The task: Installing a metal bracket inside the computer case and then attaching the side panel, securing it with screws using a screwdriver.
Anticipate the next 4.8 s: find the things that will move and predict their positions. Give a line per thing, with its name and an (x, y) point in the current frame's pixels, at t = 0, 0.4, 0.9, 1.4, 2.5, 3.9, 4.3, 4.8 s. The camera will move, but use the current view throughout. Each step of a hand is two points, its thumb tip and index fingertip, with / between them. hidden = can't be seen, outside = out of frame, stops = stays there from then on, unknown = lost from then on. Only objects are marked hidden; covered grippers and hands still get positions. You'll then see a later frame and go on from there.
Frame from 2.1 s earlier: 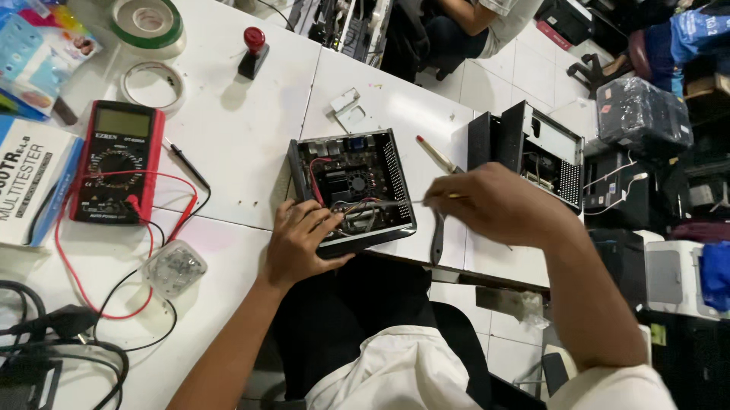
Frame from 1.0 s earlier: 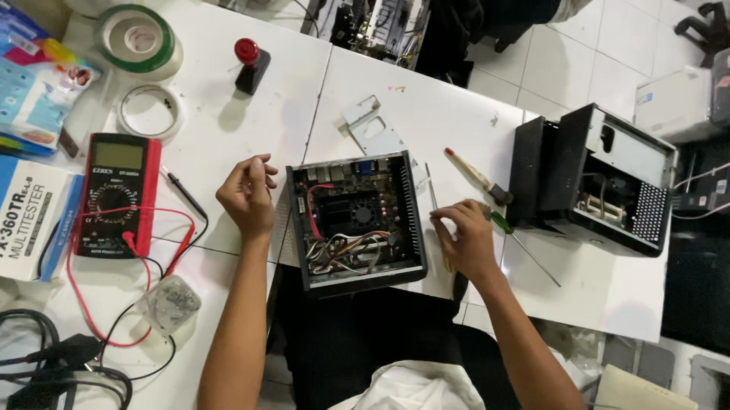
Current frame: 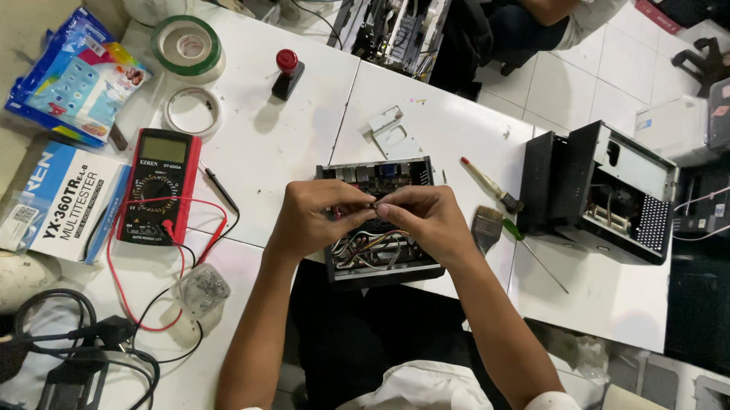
long screwdriver with yellow handle: (445, 179) (445, 179) (445, 179) (471, 244) (520, 369) (461, 260) (448, 255) (453, 220)
tiny silver screw: (374, 205) (366, 197) (322, 175) (314, 174) (369, 234) (361, 212) (351, 201) (345, 189)
left hand: (372, 208)/(376, 203) (368, 199)/(368, 196) (322, 180)/(325, 177) (313, 177)/(318, 172) (367, 237)/(369, 235) (358, 218)/(358, 208) (362, 220)/(362, 191) (311, 160)/(316, 155)
right hand: (378, 208)/(375, 206) (451, 201)/(446, 181) (465, 237)/(465, 233) (472, 251)/(473, 248) (507, 295)/(500, 278) (489, 250)/(478, 237) (471, 249)/(460, 239) (462, 205)/(456, 200)

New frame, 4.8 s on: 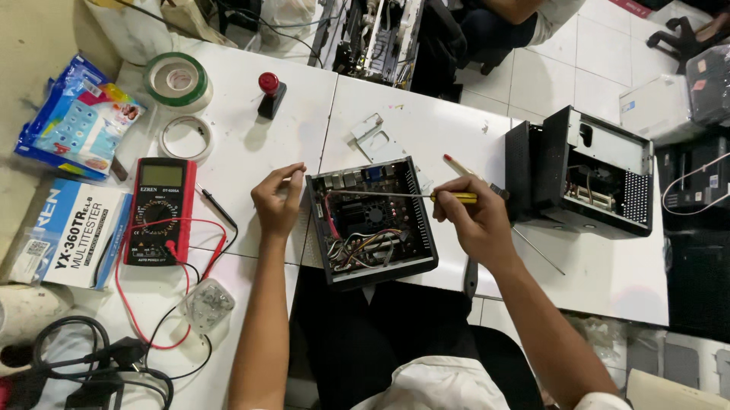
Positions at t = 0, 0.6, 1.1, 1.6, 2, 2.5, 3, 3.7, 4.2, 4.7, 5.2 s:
long screwdriver with yellow handle: (413, 196) (369, 182) (361, 182) (330, 178) (310, 150) (310, 184) (313, 162) (310, 168) (308, 173) (314, 172) (304, 184)
left hand: (299, 169)/(303, 165) (307, 174)/(311, 175) (308, 174)/(312, 175) (309, 174)/(311, 175) (309, 175)/(310, 176) (325, 178)/(322, 174) (319, 177)/(323, 178) (315, 173)/(324, 180) (320, 175)/(323, 182) (318, 181)/(322, 185) (300, 180)/(311, 195)
right hand: (442, 194)/(436, 190) (377, 182)/(377, 178) (365, 185)/(364, 177) (326, 183)/(329, 176) (307, 151)/(315, 150) (307, 159)/(325, 162) (317, 165)/(316, 158) (309, 168)/(301, 146) (315, 173)/(315, 164) (315, 176)/(330, 169) (305, 171)/(329, 172)

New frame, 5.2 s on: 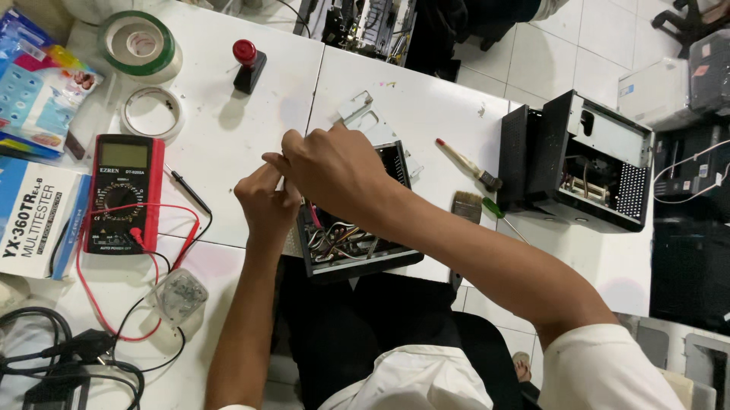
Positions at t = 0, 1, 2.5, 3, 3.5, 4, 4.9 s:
left hand: (280, 166)/(292, 182) (287, 163)/(291, 185) (298, 157)/(302, 175) (304, 159)/(303, 176) (288, 152)/(289, 175) (303, 165)/(313, 148) (285, 178)/(300, 146)
right hand: (281, 159)/(308, 160) (285, 175)/(278, 150) (291, 147)/(300, 149) (294, 149)/(314, 150) (305, 156)/(299, 154) (319, 156)/(318, 159) (314, 168)/(324, 166)

